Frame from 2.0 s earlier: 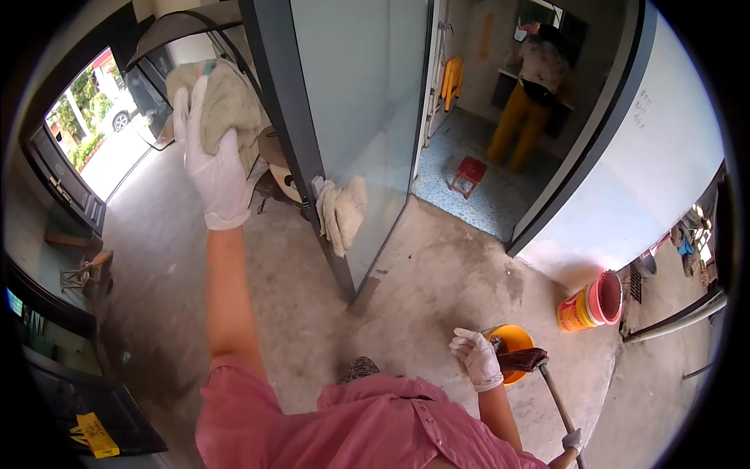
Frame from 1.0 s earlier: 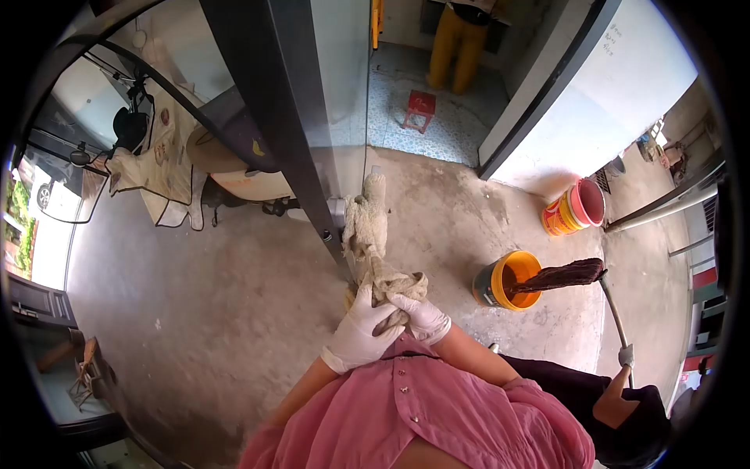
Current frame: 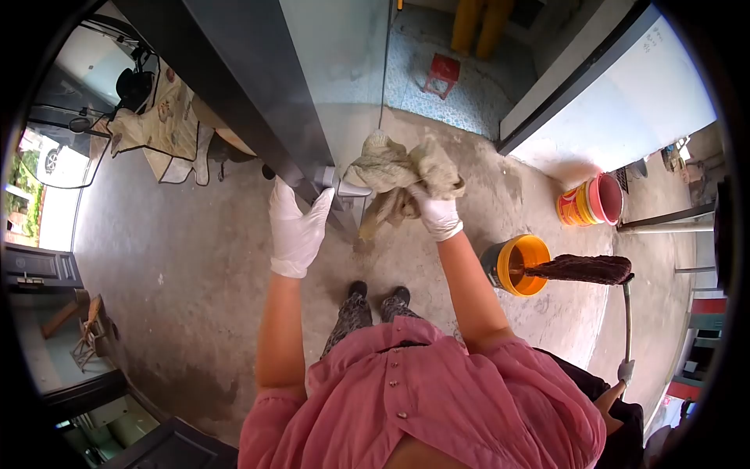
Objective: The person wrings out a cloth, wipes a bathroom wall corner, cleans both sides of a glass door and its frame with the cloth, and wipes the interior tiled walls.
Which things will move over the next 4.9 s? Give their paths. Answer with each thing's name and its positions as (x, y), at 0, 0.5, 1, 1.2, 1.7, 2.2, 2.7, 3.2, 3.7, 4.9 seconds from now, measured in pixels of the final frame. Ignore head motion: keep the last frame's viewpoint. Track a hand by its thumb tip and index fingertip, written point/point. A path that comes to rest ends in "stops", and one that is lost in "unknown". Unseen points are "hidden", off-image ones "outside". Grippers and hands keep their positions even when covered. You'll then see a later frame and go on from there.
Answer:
greenish-beige cleaning cloth: (424, 176) (498, 154) (535, 291) (576, 310) (596, 300) (601, 321) (585, 290) (594, 291) hidden (601, 266)
cream cloth with white tag: (380, 171) (428, 154) (518, 281) (558, 294) (593, 284) (577, 273) (578, 284) (593, 259) (580, 225) (579, 256)
frosted glass door with dark frame: (322, 82) (296, 51) stops
left hand: (327, 190)/(312, 164) (384, 255)/(372, 223) (518, 246)/(528, 268) (549, 275)/(554, 281) (591, 264)/(585, 281) (579, 266)/(577, 268) (581, 275)/(582, 283) (599, 259)/(594, 262) (572, 238)/(564, 237) (606, 264)/(599, 267)
right hand: (403, 181)/(411, 155) (472, 163)/(481, 139) (519, 295)/(547, 271) (572, 307)/(574, 292) (591, 293)/(594, 289) (604, 321)/(601, 317) (587, 294)/(578, 281) (598, 280)/(596, 278) (604, 254)/(622, 230) (602, 252)/(600, 254)

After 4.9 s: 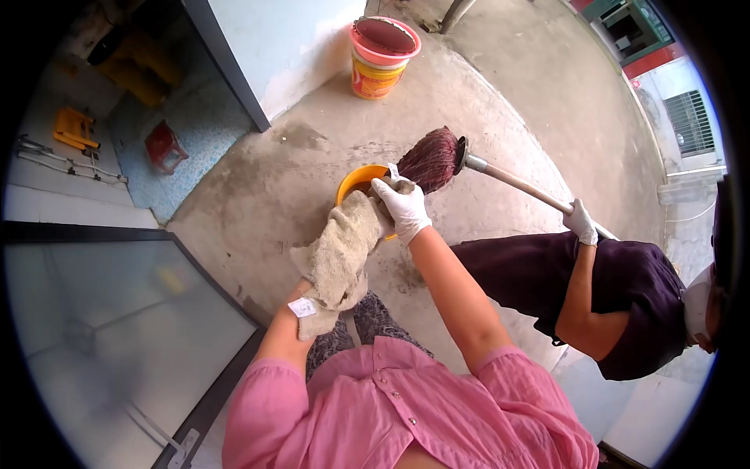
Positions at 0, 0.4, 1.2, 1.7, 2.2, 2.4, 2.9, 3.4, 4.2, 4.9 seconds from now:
greenish-beige cleaning cloth: (396, 199) (385, 221) (376, 213) (390, 219) (391, 200) (389, 200) (385, 201) (381, 202) (410, 210) (397, 243)
cream cloth with white tag: (337, 260) (321, 306) (348, 267) (331, 272) (353, 271) (352, 259) (352, 247) (325, 276) (324, 302) (329, 335)
left hand: (390, 210)/(393, 205) (359, 217)/(394, 222) (369, 234)/(372, 226) (368, 226)/(370, 218) (376, 219)/(377, 213) (379, 218)/(379, 211) (386, 214)/(386, 210) (370, 188)/(369, 179) (402, 227)/(398, 200) (412, 269)/(400, 214)
right hand: (377, 183)/(380, 186) (397, 185)/(395, 176) (384, 176)/(384, 190) (393, 194)/(385, 198) (406, 184)/(399, 179) (410, 177)/(406, 180) (406, 179)/(401, 177) (418, 207)/(409, 193) (424, 195)/(421, 186) (398, 248)/(400, 224)

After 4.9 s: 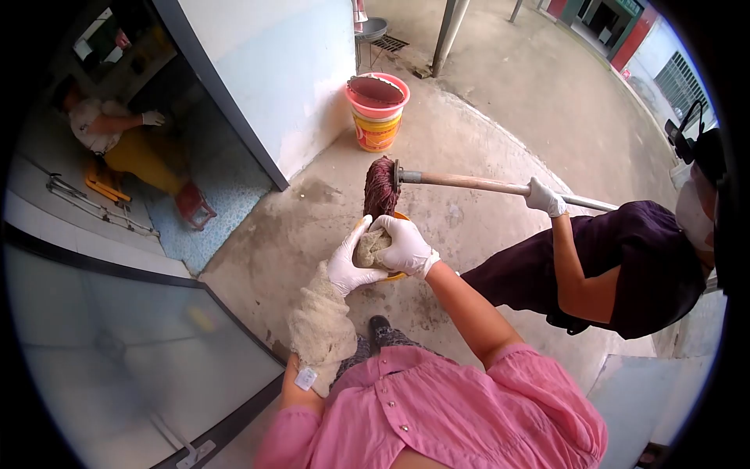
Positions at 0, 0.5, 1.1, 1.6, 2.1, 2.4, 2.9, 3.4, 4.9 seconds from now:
greenish-beige cleaning cloth: (373, 247) (391, 260) (369, 263) (352, 355) (293, 432) (254, 468) (227, 438) (219, 425) outside
cream cloth with white tag: (321, 328) (326, 329) (328, 352) (326, 360) (276, 433) (240, 467) (221, 432) (212, 417) (110, 462)
frosted glass door with dark frame: (123, 346) (123, 346) (123, 346) (123, 346) (123, 346) (123, 346) (125, 399) (137, 421) (86, 398)
left hand: (387, 268)/(374, 226) (363, 255)/(369, 240) (361, 259)/(369, 254) (285, 300)/(279, 297) (294, 437)/(295, 437) outside (174, 466)/(171, 465) (184, 466)/(176, 463) (178, 462)/(166, 463)
right hand: (373, 250)/(374, 232) (390, 251)/(381, 226) (375, 236)/(362, 236) (321, 371)/(309, 357) (291, 440)/(261, 429) outside/(229, 464) (227, 436)/(220, 436) (215, 421)/(212, 426) outside

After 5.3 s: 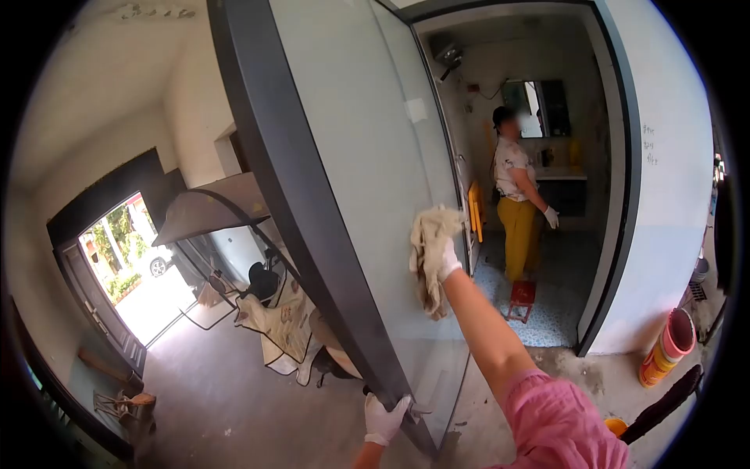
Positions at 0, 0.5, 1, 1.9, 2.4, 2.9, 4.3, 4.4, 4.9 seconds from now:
greenish-beige cleaning cloth: (434, 256) (302, 200) (398, 377) outside outside (390, 415) (399, 426) (400, 433) outside
cream cloth with white tag: (431, 265) (298, 219) (390, 396) outside outside (386, 409) (401, 413) (401, 425) outside
frosted glass door with dark frame: (381, 264) (415, 287) (413, 299) (410, 318) stops
right hand: (427, 224)/(420, 221) (282, 229)/(280, 191) unknown

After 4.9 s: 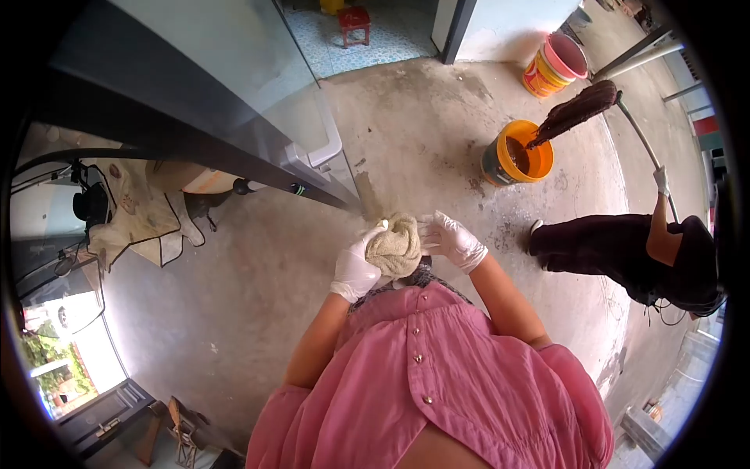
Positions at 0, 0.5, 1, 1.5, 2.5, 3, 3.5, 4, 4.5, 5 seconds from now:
greenish-beige cleaning cloth: (395, 246) (365, 181) (369, 197) (375, 203) (368, 157) (474, 208) (488, 229) (401, 269) (389, 307) (435, 294)
cream cloth with white tag: (393, 244) (364, 167) (368, 191) (374, 199) (366, 154) (476, 205) (491, 220) (403, 260) (390, 296) (435, 283)
left hand: (381, 260)/(384, 225) (358, 197)/(365, 174) (365, 193)/(359, 187) (375, 201)/(368, 199) (365, 158)/(360, 157) (471, 211)/(462, 206) (496, 240)/(484, 221) (427, 305)/(392, 251) (382, 313)/(385, 286) (422, 290)/(405, 262)
right hand: (436, 213)/(419, 222) (498, 274)/(489, 279) (505, 296)/(499, 300) (499, 319)/(494, 324) (490, 298)/(484, 303) (498, 243)/(493, 245) (490, 233)/(483, 209) (400, 282)/(405, 256) (401, 297)/(396, 277) (452, 304)/(441, 275)

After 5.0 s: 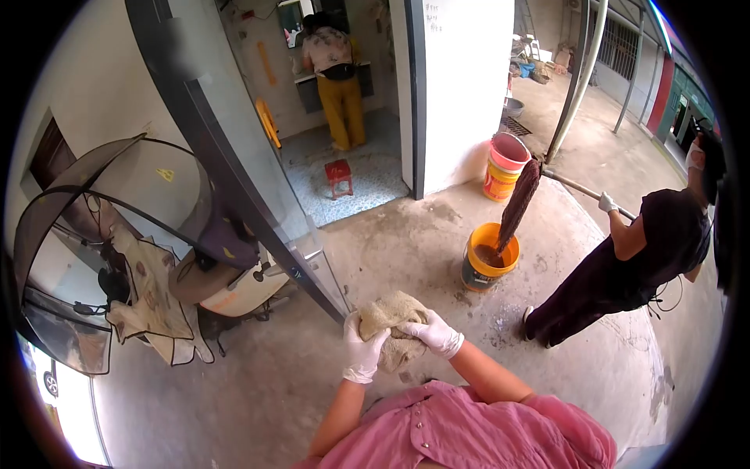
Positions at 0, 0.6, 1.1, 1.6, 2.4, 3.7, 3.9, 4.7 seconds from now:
greenish-beige cleaning cloth: (393, 327) (425, 327) hidden hidden hidden (402, 324) (387, 331) (234, 261)
cream cloth with white tag: (390, 319) (422, 317) hidden hidden hidden (401, 316) (382, 322) (229, 254)
left hand: (384, 329)/(368, 310) (413, 326)/(414, 307) (382, 309)/(384, 296) (393, 315)/(410, 315) (378, 338)/(388, 329) (398, 332)/(383, 303) (383, 337)/(354, 304) (242, 258)/(224, 251)
right hand: (402, 325)/(393, 312) (439, 296)/(447, 291) (424, 295)/(415, 275) unknown

